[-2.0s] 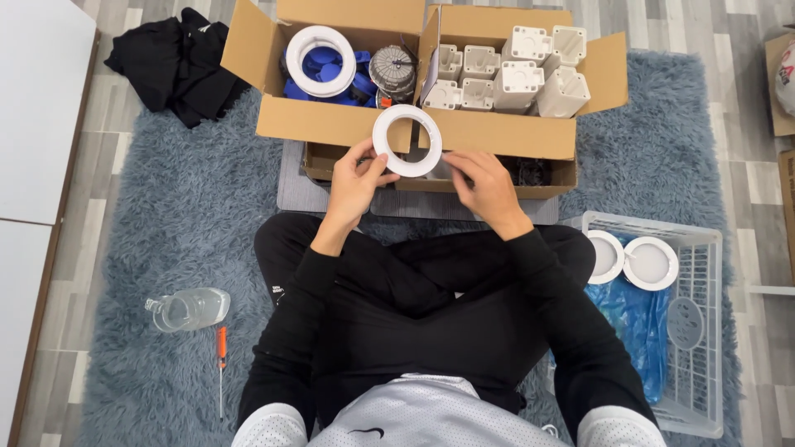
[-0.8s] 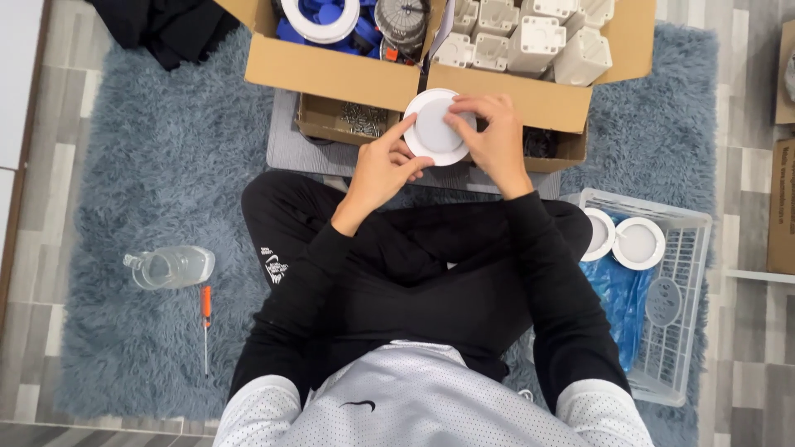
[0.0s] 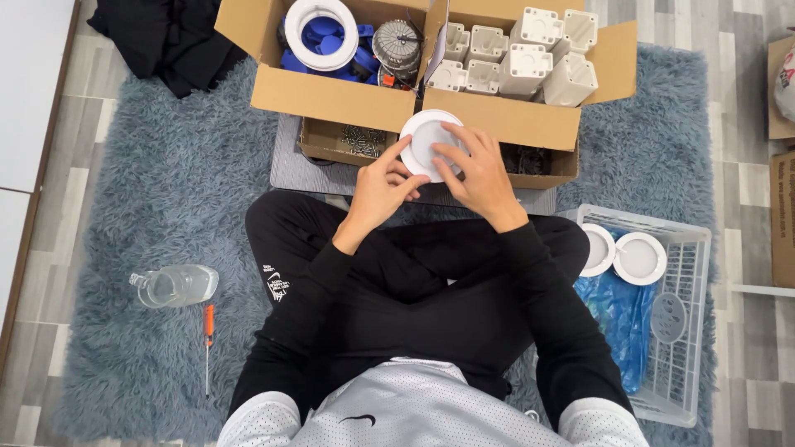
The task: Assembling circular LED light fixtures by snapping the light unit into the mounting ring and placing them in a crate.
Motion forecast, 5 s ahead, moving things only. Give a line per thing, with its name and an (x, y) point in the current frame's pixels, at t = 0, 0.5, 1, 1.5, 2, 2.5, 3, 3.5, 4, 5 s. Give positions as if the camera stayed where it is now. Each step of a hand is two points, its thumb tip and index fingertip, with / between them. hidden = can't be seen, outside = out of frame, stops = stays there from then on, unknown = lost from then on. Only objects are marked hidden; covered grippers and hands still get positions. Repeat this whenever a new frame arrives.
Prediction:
white plastic mounting ring: (434, 145) (441, 137) (449, 127) stops
frosted white diffuser disc: (434, 145) (440, 138) (449, 130) (449, 130) (449, 130) (449, 130) hidden hidden hidden hidden
grey finned LED unit with orange clips: (396, 46) (396, 46) (393, 45) (387, 22) (414, 148) (449, 160) (457, 141) (453, 130) (447, 130) (438, 130)
left hand: (427, 180)/(408, 140) (418, 174)/(404, 144) (402, 71)/(382, 18) (405, 52)/outside (426, 198)/(416, 83) (468, 187)/(448, 129) (449, 145)/(443, 108) (450, 134)/(444, 102) (444, 138)/(439, 110) (434, 134)/(430, 112)
right hand: (435, 157)/(433, 145) (442, 162)/(446, 144) (454, 181)/(458, 160) outside (530, 386)/(539, 391) (456, 178)/(473, 166) (480, 146)/(489, 126) (473, 134)/(469, 117) (463, 141)/(465, 121) (453, 142)/(456, 124)

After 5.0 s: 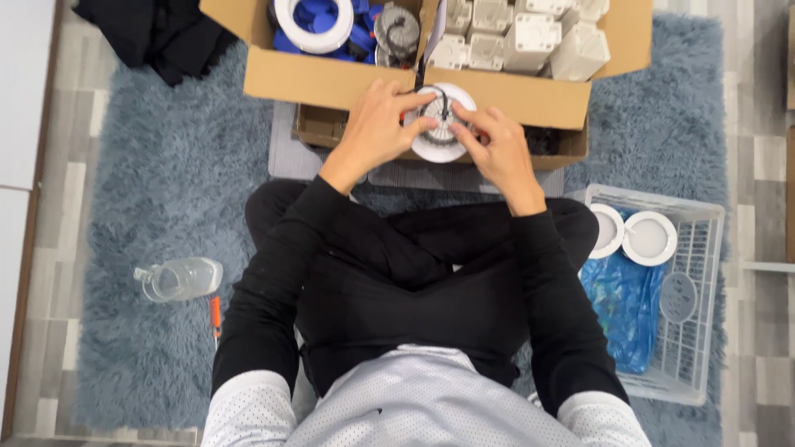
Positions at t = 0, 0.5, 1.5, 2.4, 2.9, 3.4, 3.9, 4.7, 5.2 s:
white plastic mounting ring: (442, 124) (453, 133) (485, 219) (460, 274) (454, 268) (437, 271) (450, 236) (469, 253) (691, 253)
frosted white diffuser disc: hidden hidden hidden hidden hidden hidden hidden (468, 251) (690, 253)
grey finned LED unit with orange clips: (439, 118) (442, 127) (451, 198) (439, 260) (436, 252) (422, 245) (435, 220) (595, 236) (671, 244)
left hand: (434, 121)/(430, 98) (440, 152)/(463, 92) (460, 234)/(474, 167) (448, 281)/(449, 226) (440, 273)/(444, 225) (422, 255)/(425, 217) (432, 228)/(440, 201) (450, 238)/(459, 221) (406, 234)/(417, 218)
right hand: (454, 130)/(457, 110) (453, 129)/(456, 112) (448, 260)/(499, 150) (445, 307)/(468, 232) (452, 286)/(459, 212) (432, 297)/(441, 209) (441, 252)/(451, 188) (500, 253)/(484, 234) (700, 261)/(689, 238)

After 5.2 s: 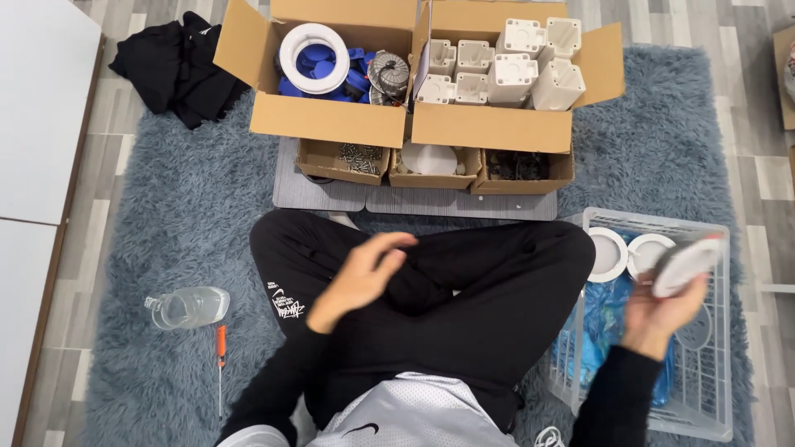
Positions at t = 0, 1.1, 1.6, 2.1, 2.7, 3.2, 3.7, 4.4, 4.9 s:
white plastic mounting ring: (689, 267) (664, 262) (658, 252) stops
frosted white diffuser disc: (691, 268) (664, 261) (658, 252) stops
white plastic mounting ring: (313, 57) (313, 57) (313, 57) (317, 40) (310, 29) (352, 187) (383, 224) (377, 217) (390, 162)
frosted white diffuser disc: (429, 159) (429, 159) (429, 159) (429, 159) (429, 159) (429, 159) (408, 147) (435, 134) (460, 121)
left hand: (400, 256)/(410, 241) (320, 241)/(315, 232) (350, 140)/(341, 129) (352, 70)/(332, 56) (319, 57)/(308, 26) (325, 208)/(314, 175) (360, 242)/(353, 210) (353, 237)/(346, 205) (376, 188)/(364, 154)
right hand: (703, 276)/(690, 254) (676, 274)/(677, 276) (604, 250)/(634, 243) (562, 244)/(586, 230) (563, 244)/(587, 230) (444, 171)/(439, 158) (405, 161)/(414, 171) (431, 153)/(424, 148) (486, 125)/(488, 108)

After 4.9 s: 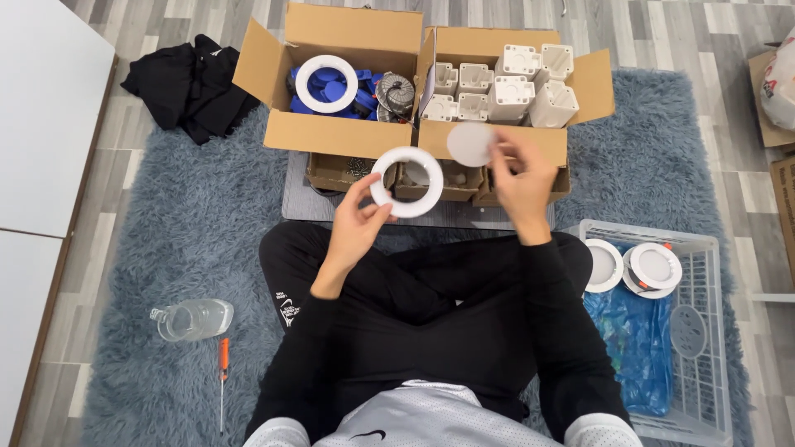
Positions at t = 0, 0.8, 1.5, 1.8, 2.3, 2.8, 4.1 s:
white plastic mounting ring: (406, 181) (434, 184) (443, 190) (440, 194) (435, 197) (440, 194) (440, 172)
frosted white diffuser disc: (472, 144) (438, 181) (440, 190) (438, 194) (434, 197) (439, 193) (441, 170)
left hand: (390, 206)/(378, 174) (416, 210)/(407, 171) (419, 214)/(410, 178) (417, 206)/(408, 183) (415, 206)/(402, 184) (419, 200)/(406, 171) (427, 164)/(416, 125)
right hand: (494, 148)/(497, 132) (457, 175)/(458, 158) (437, 195)/(449, 163) (435, 199)/(449, 167) (435, 197)/(455, 160) (454, 192)/(460, 161) (467, 197)/(475, 179)

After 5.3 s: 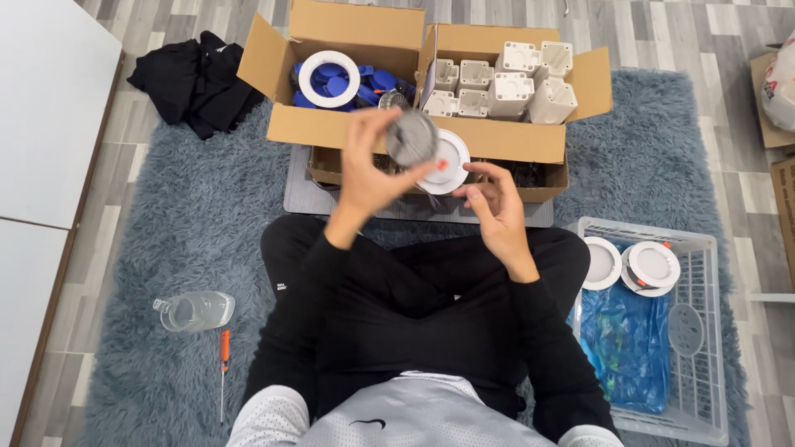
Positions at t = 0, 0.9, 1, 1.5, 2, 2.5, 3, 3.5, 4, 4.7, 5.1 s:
white plastic mounting ring: (441, 163) (441, 163) (441, 163) (441, 163) (441, 163) (441, 163) (441, 163) (441, 163) (441, 163) (441, 174) (459, 185)
grey finned LED unit with orange clips: (411, 139) (451, 210) (450, 210) (451, 192) (452, 182) (449, 169) (445, 169) (443, 170) (442, 170) (442, 177) (454, 186)
left hand: (437, 168)/(403, 110) (443, 215)/(440, 182) (444, 220)/(440, 185) (440, 195)/(440, 170) (441, 180)/(443, 159) (440, 170)/(440, 150) (436, 171)/(433, 149) (431, 170)/(431, 153) (431, 170)/(428, 151) (438, 203)/(451, 151) (454, 221)/(461, 158)
right hand: (472, 188)/(471, 166) (478, 207)/(467, 195) (476, 209)/(466, 194) (474, 189)/(470, 170) (468, 188)/(467, 163) (463, 174)/(461, 154) (458, 174)/(458, 154) (454, 175)/(455, 157) (453, 175)/(458, 158) (451, 177)/(453, 159) (462, 189)/(473, 165)

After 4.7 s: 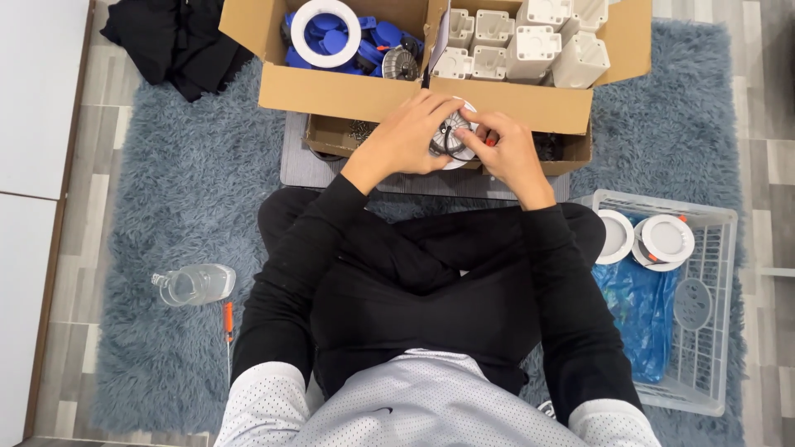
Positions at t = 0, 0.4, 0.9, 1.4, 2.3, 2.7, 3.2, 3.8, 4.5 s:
white plastic mounting ring: (452, 133) (475, 147) (463, 246) (462, 260) (476, 260) (455, 251) (572, 248) (620, 238) (613, 236)
frosted white diffuser disc: hidden hidden hidden hidden hidden (454, 248) (572, 247) (619, 237) (613, 236)
grey finned LED unit with orange clips: (450, 134) (463, 145) (447, 240) (446, 256) (458, 261) hidden hidden hidden hidden
left hand: (445, 163)/(461, 105) (462, 184)/(473, 114) (456, 269)/(463, 209) (459, 286)/(461, 228) (469, 279)/(471, 238) (444, 253)/(447, 212) (460, 262)/(463, 232) (341, 214)/(337, 203) (345, 175)/(338, 155)
right hand: (460, 134)/(463, 115) (472, 149)/(486, 121) (433, 284)/(469, 193) (441, 306)/(464, 206) (460, 297)/(476, 213) (484, 270)/(474, 210) (587, 245)/(598, 227) (632, 250)/(644, 240) (631, 248)/(656, 250)

